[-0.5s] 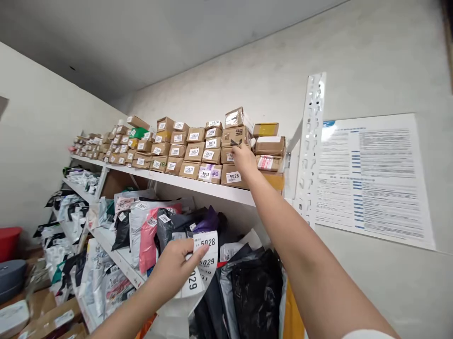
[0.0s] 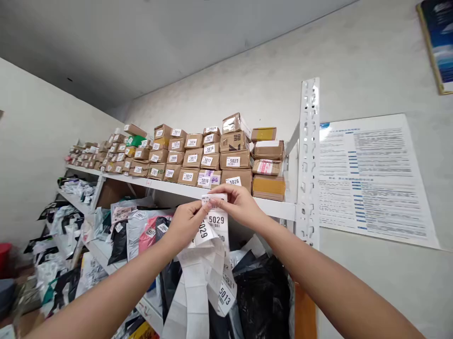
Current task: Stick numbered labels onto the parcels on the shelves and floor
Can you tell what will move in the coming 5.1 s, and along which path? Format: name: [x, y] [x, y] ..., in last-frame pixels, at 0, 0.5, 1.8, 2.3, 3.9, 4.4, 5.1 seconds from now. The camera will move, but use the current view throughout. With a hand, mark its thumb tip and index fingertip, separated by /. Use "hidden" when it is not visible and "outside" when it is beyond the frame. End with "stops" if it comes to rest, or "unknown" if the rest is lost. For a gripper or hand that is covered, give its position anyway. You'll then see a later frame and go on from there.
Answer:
long strip of numbered labels: [209, 250] [216, 226] [205, 239] [205, 249] [197, 204] [201, 218] [207, 245]
white label 5028: [214, 201] [209, 175] [232, 142] stops
white label 5029: [216, 221] [216, 186] [214, 232] [218, 222] [184, 166] [228, 124] [233, 123]
white label 5030: hidden [222, 201] [215, 248] [217, 240] [196, 176] [201, 191] [210, 218]
white label 5031: hidden hidden [216, 261] [216, 254] [204, 187] [210, 204] [220, 236]
white label 5032: hidden hidden [216, 273] hidden [212, 199] hidden hidden
white label 5013: [225, 296] hidden hidden hidden [212, 214] hidden hidden
left hand: [214, 203]/[209, 217] [214, 186]/[209, 197] [209, 197]/[212, 201] [218, 221]/[206, 229] [196, 182]/[192, 194] unknown
right hand: [211, 197]/[208, 192] [211, 169]/[209, 169] [214, 198]/[216, 197] [220, 209]/[219, 202] [192, 153]/[190, 154] [235, 124]/[229, 120] [211, 204]/[207, 201]

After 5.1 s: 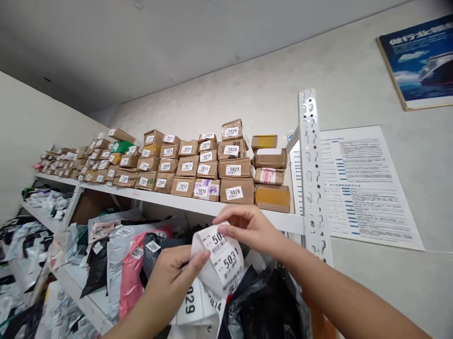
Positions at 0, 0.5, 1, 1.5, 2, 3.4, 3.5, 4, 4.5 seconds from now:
long strip of numbered labels: [214, 278] [248, 292] [263, 303] [262, 288] [263, 285] [260, 293] [262, 294] [259, 290] [248, 297]
white label 5030: [214, 239] [250, 243] [269, 200] [274, 202] stops
white label 5031: [228, 262] [255, 264] [278, 255] [266, 225] [263, 177] [268, 178] [268, 177] [274, 178] [274, 178]
white label 5032: hidden [267, 284] [287, 282] [277, 251] [293, 255] [293, 267] [294, 264] [287, 248] [281, 236]
white label 5033: hidden hidden [283, 304] [275, 273] [288, 269] hidden hidden hidden [278, 256]
white label 5011: hidden hidden hidden hidden [294, 287] hidden hidden hidden [280, 272]
left hand: [209, 252]/[204, 278] [256, 245]/[248, 257] [268, 259]/[251, 281] [267, 230]/[259, 251] [268, 233]/[252, 252] [260, 236]/[239, 256] [261, 234]/[240, 254] [253, 229]/[235, 250] [244, 260]/[233, 242]
right hand: [218, 223]/[211, 218] [259, 234]/[256, 237] [274, 200]/[268, 189] [275, 226]/[272, 224] [269, 174]/[263, 171] [279, 184]/[272, 183] [279, 183]/[274, 182] [280, 212]/[257, 209] [276, 233]/[272, 217]

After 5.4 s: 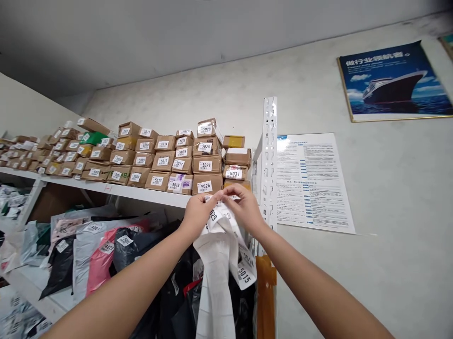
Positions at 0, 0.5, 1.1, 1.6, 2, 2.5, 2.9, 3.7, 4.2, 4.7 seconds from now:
long strip of numbered labels: [219, 245] [212, 238] [217, 246] [209, 247] [203, 250] [202, 249] [213, 258] [202, 244] [189, 262] [184, 270]
white label 5032: [222, 195] [219, 184] [241, 157] stops
white label 5033: [223, 211] [221, 199] [232, 203] [221, 204] [213, 204] [208, 198] [223, 202] [207, 192] [229, 142] [230, 140]
white label 5011: [226, 225] [224, 214] [235, 223] [223, 224] [215, 224] [210, 221] [223, 220] [208, 209] [201, 220] [197, 230]
white label 5013: [228, 237] [228, 226] [235, 241] [224, 243] [215, 245] [221, 242] [225, 241] [210, 229] [198, 242] [194, 255]
left hand: [224, 194]/[214, 207] [221, 195]/[215, 205] [224, 213]/[215, 221] [213, 214]/[203, 224] [205, 214]/[196, 225] [204, 208]/[195, 220] [220, 210]/[218, 209] [207, 197]/[201, 210] [189, 230]/[177, 248] [182, 239]/[172, 260]
right hand: [221, 194]/[222, 196] [225, 171]/[224, 165] [249, 154]/[246, 155] [235, 153]/[246, 142] [246, 153]/[242, 150] [215, 196]/[208, 188] [219, 204]/[226, 197] [206, 192]/[210, 191] [233, 138]/[230, 138] [226, 144]/[236, 132]

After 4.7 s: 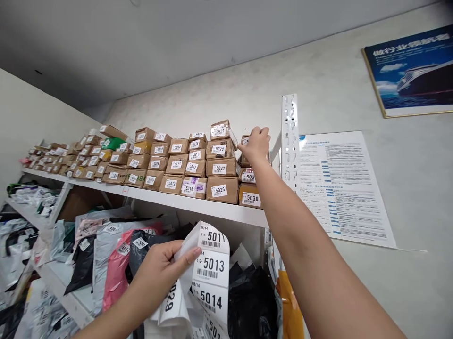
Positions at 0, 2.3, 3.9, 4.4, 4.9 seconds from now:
long strip of numbered labels: [202, 282] hidden hidden hidden outside
small flat cardboard box with yellow tape: [248, 141] outside [253, 134] [255, 145] [255, 145]
white label 5033: [245, 141] outside [253, 133] [253, 145] [253, 145]
white label 5011: [214, 237] hidden hidden hidden outside
left hand: [199, 247]/[188, 269] outside unknown

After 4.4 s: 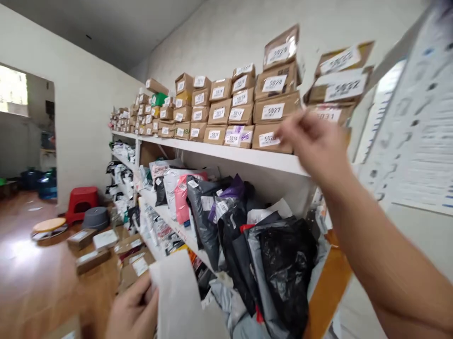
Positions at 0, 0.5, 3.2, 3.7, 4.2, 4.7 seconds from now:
long strip of numbered labels: hidden [200, 312] [221, 272] [234, 270] [228, 264] [231, 277]
white label 5011: hidden [222, 297] [229, 261] [250, 245] [247, 237] hidden
white label 5013: hidden hidden [224, 270] [243, 256] hidden hidden
right hand: [285, 137]/[269, 152] [226, 279]/[221, 273] [230, 262]/[225, 259] [252, 246]/[247, 242] unknown

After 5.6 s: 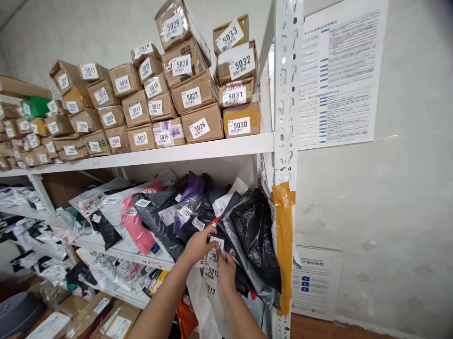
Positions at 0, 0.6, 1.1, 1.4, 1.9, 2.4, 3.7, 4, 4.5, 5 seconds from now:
long strip of numbered labels: [211, 278] [228, 309] [246, 307] [250, 306] [256, 302] [255, 304] [253, 306] [250, 314] [226, 296] [222, 290]
dark gray plastic mailer bag: [225, 231] [223, 230] [227, 230] [226, 227] [227, 225] [228, 225] [227, 218] [224, 222] [225, 219] [225, 214]
left hand: [214, 243]/[215, 234] [215, 238]/[216, 234] [223, 260]/[230, 249] [230, 260]/[234, 248] [238, 254]/[247, 242] [237, 255]/[249, 244] [231, 231]/[227, 229] [216, 241]/[221, 244] [214, 247]/[222, 239] [218, 237]/[217, 236]
right hand: [217, 245]/[213, 248] [228, 271]/[227, 268] [256, 263]/[251, 259] [271, 259]/[265, 249] [274, 259]/[268, 246] [274, 260]/[268, 247] [255, 272]/[248, 271] [250, 283]/[242, 285] [232, 246]/[225, 245] [221, 238]/[218, 240]

